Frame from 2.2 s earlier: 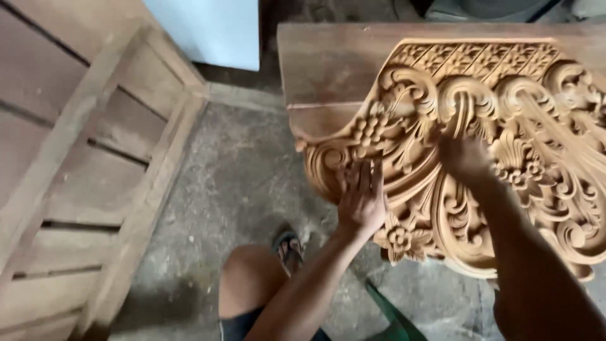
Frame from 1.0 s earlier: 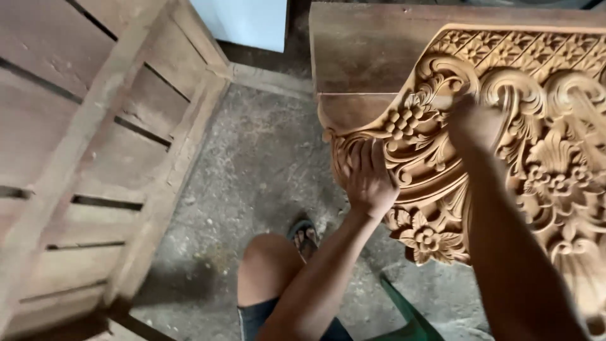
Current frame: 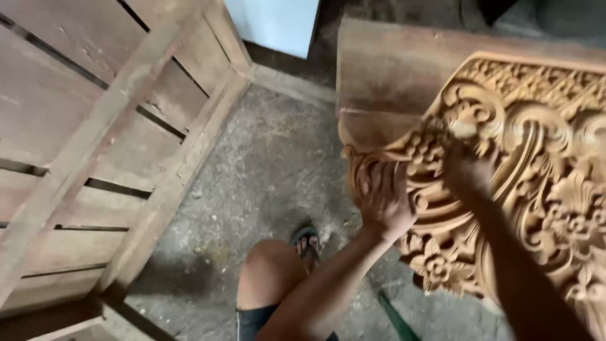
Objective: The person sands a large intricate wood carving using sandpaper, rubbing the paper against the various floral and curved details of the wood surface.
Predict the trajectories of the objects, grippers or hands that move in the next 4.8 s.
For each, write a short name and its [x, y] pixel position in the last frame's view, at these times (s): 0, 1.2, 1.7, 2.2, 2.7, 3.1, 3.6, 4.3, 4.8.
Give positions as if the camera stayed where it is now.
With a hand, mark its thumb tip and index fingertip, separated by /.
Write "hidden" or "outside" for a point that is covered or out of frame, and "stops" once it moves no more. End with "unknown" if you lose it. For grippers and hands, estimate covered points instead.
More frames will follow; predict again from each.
worn folded sandpaper piece: [439, 131] [442, 153] [486, 110] [467, 127] [461, 127] [448, 120] [510, 242] outside [513, 267]
left hand: [407, 189]/[399, 159] [399, 189]/[393, 164] [401, 190]/[394, 164] [396, 192]/[392, 162] [399, 189]/[399, 163] [404, 189]/[398, 161] [470, 239]/[460, 190] outside [515, 275]/[512, 260]
right hand: [450, 147]/[452, 143] [446, 140]/[449, 140] [491, 117]/[498, 117] [460, 138]/[464, 117] [463, 137]/[460, 125] [478, 138]/[476, 129] [505, 245]/[505, 230] outside [534, 259]/[510, 256]

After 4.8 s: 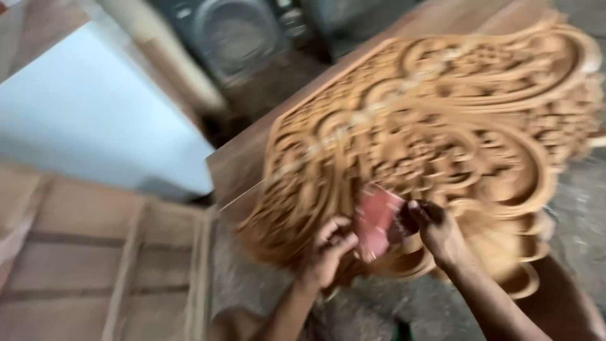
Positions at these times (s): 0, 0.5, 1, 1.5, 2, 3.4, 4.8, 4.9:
worn folded sandpaper piece: [407, 220] [313, 276] [324, 182] [321, 190] [271, 188] [261, 232] [368, 321] [393, 304]
red sandpaper sheet with pale backing: [376, 220] [240, 311] hidden hidden hidden hidden outside outside
left hand: [354, 235]/[355, 224] [311, 267]/[310, 251] [254, 217]/[240, 220] [249, 222]/[250, 223] [238, 222]/[255, 214] [235, 220]/[260, 212] [334, 339]/outside [325, 333]/[329, 333]
right hand: [412, 204]/[404, 212] [334, 290]/[301, 275] [318, 176]/[324, 192] [315, 196]/[315, 184] [275, 210]/[273, 203] [272, 247]/[260, 238] [388, 322]/[382, 313] [414, 304]/[410, 304]

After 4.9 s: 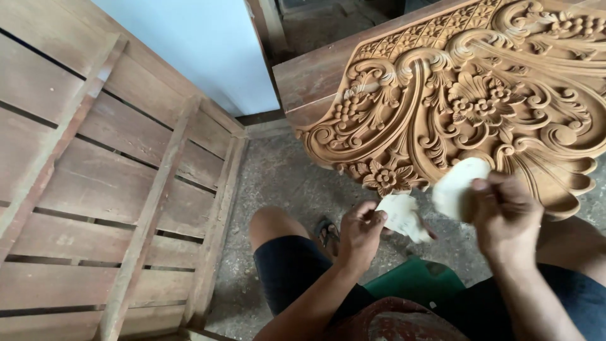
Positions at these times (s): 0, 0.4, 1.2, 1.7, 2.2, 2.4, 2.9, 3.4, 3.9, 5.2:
worn folded sandpaper piece: [458, 188] [381, 217] [371, 212] [332, 121] [322, 139] [312, 161] [324, 170] [336, 170] [317, 136] [364, 145]
red sandpaper sheet with pale backing: [403, 217] [374, 225] [360, 229] [286, 146] hidden hidden hidden hidden hidden hidden
left hand: [387, 212]/[389, 214] [370, 206]/[377, 197] [347, 201]/[345, 167] [297, 136]/[296, 134] [291, 159]/[311, 148] [286, 159]/[308, 143] [291, 161]/[310, 144] [285, 163]/[306, 149] [294, 165]/[307, 157] [338, 212]/[337, 213]
right hand: [479, 186]/[475, 186] [386, 213]/[377, 200] [373, 218]/[350, 193] [329, 129]/[326, 116] [324, 138]/[311, 125] [316, 157]/[309, 144] [328, 168]/[320, 158] [346, 164]/[333, 155] [324, 142]/[315, 136] [362, 151]/[358, 139]

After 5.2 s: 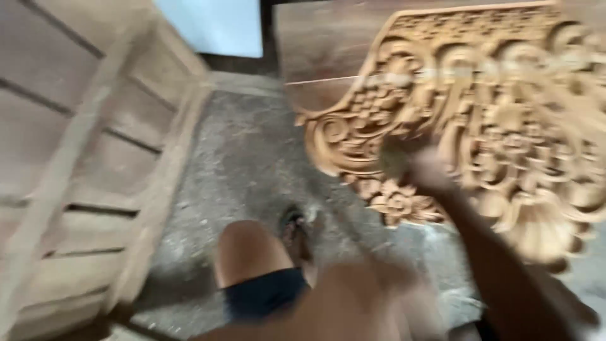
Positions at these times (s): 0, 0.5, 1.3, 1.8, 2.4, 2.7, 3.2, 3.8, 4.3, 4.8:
worn folded sandpaper piece: [393, 157] [406, 144] [434, 257] [431, 208] [431, 137] [402, 150] [404, 155] [368, 160] [384, 154] [388, 151]
left hand: [383, 280]/[374, 272] [358, 266]/[347, 250] [422, 254]/[435, 239] [440, 207]/[446, 190] [433, 150]/[434, 143] [414, 162]/[408, 157] [408, 168]/[414, 154] [385, 169]/[383, 158] [409, 170]/[405, 159] [387, 176]/[400, 165]
right hand: [390, 165]/[387, 147] [380, 173]/[380, 156] [458, 264]/[459, 237] [477, 216]/[473, 199] [496, 174]/[521, 152] [485, 174]/[509, 152] [489, 174]/[513, 152] [481, 179]/[506, 159] [479, 179]/[504, 157] [488, 181]/[514, 158]

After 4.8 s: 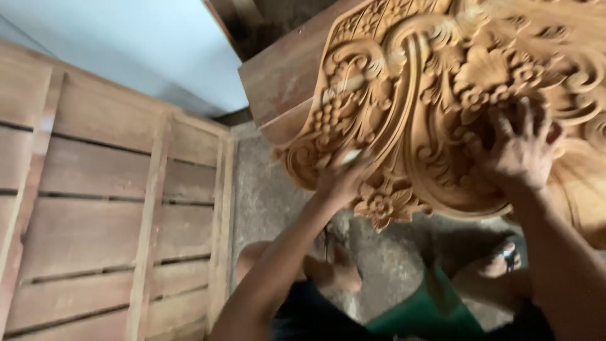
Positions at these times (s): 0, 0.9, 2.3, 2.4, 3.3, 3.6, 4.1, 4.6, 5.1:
worn folded sandpaper piece: [350, 157] [369, 132] [353, 185] [355, 184] [349, 172] [359, 173] [365, 171] [381, 146] [361, 173]
left hand: [360, 180]/[367, 166] [384, 143]/[390, 125] [351, 186]/[352, 170] [359, 184]/[361, 174] [368, 174]/[360, 169] [373, 169]/[366, 172] [374, 175]/[369, 174] [388, 144]/[380, 149] [370, 169]/[367, 169]
right hand: [467, 147]/[492, 110] [459, 147]/[481, 111] [466, 144]/[493, 105] [469, 147]/[497, 104] [466, 143]/[494, 104] [483, 144]/[502, 99] [487, 141]/[511, 109] [435, 153]/[475, 113] [443, 149]/[488, 108]

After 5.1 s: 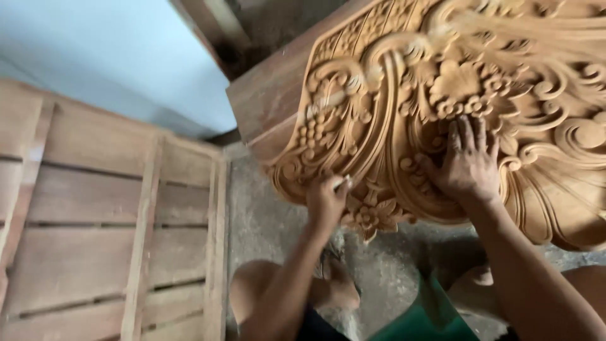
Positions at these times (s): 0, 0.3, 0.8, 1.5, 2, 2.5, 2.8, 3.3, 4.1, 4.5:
worn folded sandpaper piece: [341, 183] [359, 124] [369, 117] [347, 159] [365, 160] [379, 192] [377, 204] [393, 222] [394, 235] [395, 240]
left hand: [350, 178]/[347, 178] [379, 130]/[374, 136] [376, 119]/[369, 128] [358, 154]/[349, 159] [372, 177]/[373, 173] [369, 193]/[370, 187] [374, 195]/[380, 184] [387, 210]/[394, 199] [390, 216]/[398, 201] [397, 215]/[407, 209]
right hand: [418, 157]/[457, 116] [414, 154]/[454, 114] [411, 155]/[452, 115] [415, 155]/[436, 127] [374, 180]/[379, 166] [397, 187]/[398, 167] [393, 210]/[380, 191] [404, 208]/[406, 204] [391, 274]/[386, 217] [406, 227]/[404, 210]

